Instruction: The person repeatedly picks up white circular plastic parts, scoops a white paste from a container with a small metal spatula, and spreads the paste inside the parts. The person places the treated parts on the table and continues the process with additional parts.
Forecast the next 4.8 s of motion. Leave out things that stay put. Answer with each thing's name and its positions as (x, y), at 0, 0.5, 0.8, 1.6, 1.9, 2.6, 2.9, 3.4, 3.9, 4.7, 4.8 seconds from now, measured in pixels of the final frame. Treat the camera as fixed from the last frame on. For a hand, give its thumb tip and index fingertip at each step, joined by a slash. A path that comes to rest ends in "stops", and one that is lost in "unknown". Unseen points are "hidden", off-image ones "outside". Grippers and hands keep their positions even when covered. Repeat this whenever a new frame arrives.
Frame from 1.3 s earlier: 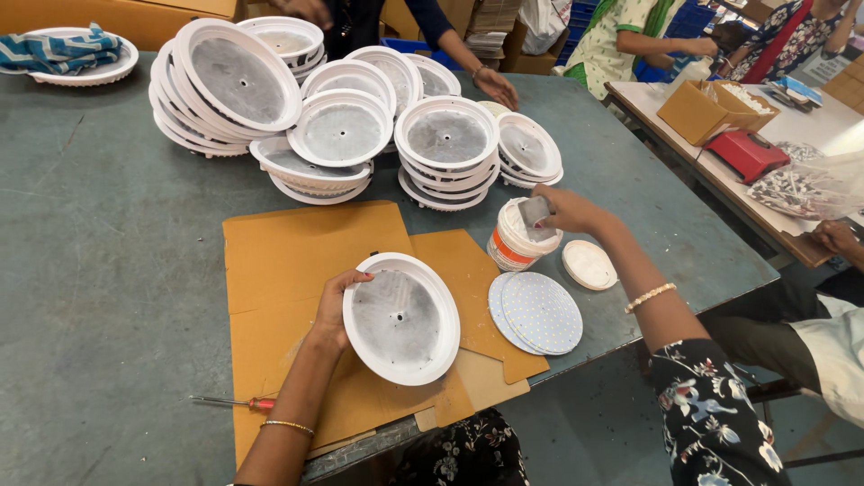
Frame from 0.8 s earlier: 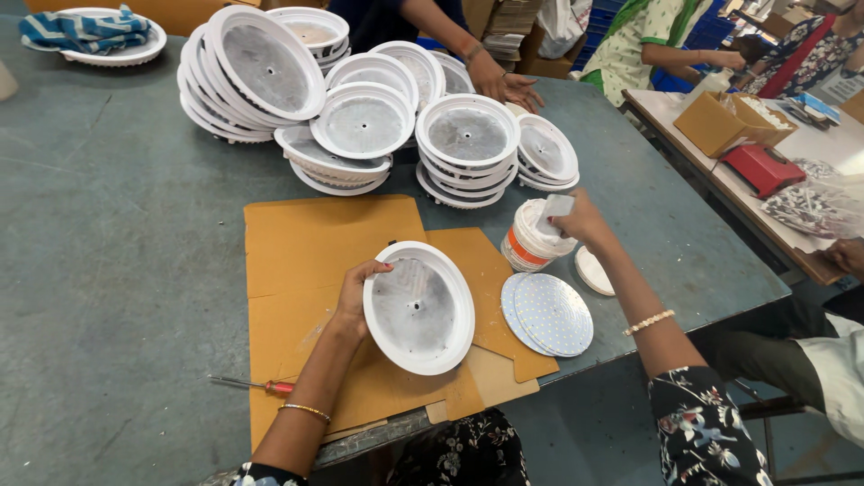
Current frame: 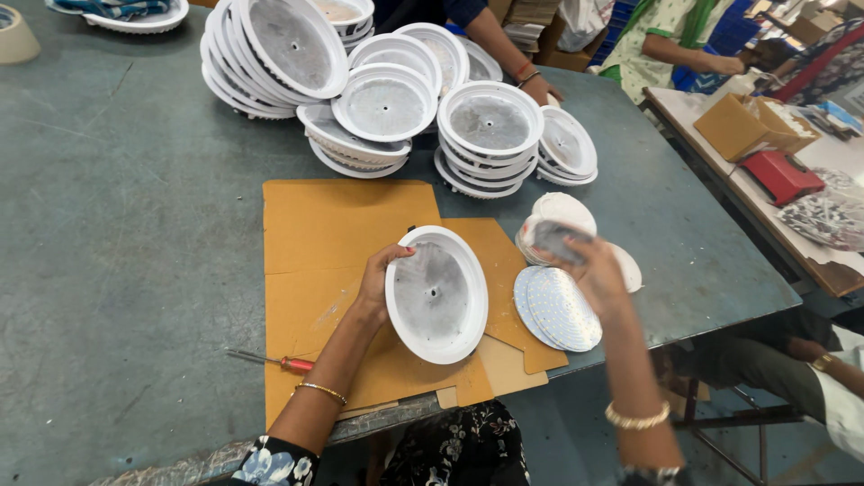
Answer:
white circular plastic part: (435, 293) (438, 296) (446, 296) (460, 299) stops
small metal spatula: (556, 240) (454, 288) (458, 309) (495, 266) (466, 285) (471, 313) (477, 318) (458, 329) (460, 340) (492, 292) (493, 280)
left hand: (408, 249)/(424, 252) (412, 263)/(421, 249) (424, 267)/(430, 242) (450, 272)/(446, 249) (442, 266)/(442, 249) (431, 254)/(430, 246) (440, 265)/(436, 251) (440, 269)/(434, 252) (432, 264)/(428, 248) stops
right hand: (571, 240)/(564, 229) (449, 317)/(449, 280) (458, 343)/(455, 307) (487, 268)/(487, 268) (459, 288)/(452, 265) (498, 335)/(479, 307) (486, 331)/(477, 307) (447, 334)/(447, 322) (468, 348)/(456, 326) (484, 293)/(490, 304) (481, 279)/(490, 289)

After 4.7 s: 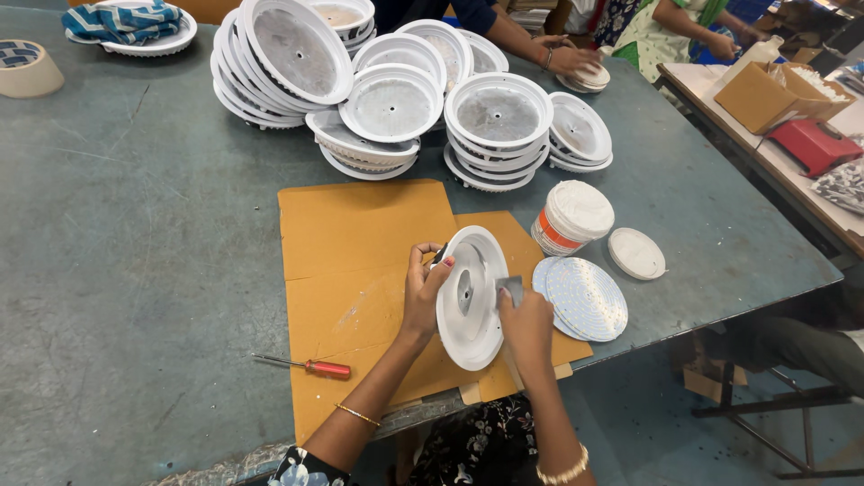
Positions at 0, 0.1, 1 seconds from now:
small metal spatula: (509, 289) (509, 277) (491, 283)
left hand: (448, 263)/(442, 251) (447, 261)/(443, 250) (434, 252)/(438, 247)
right hand: (501, 291)/(508, 301) (497, 276)/(506, 286) (495, 291)/(479, 273)

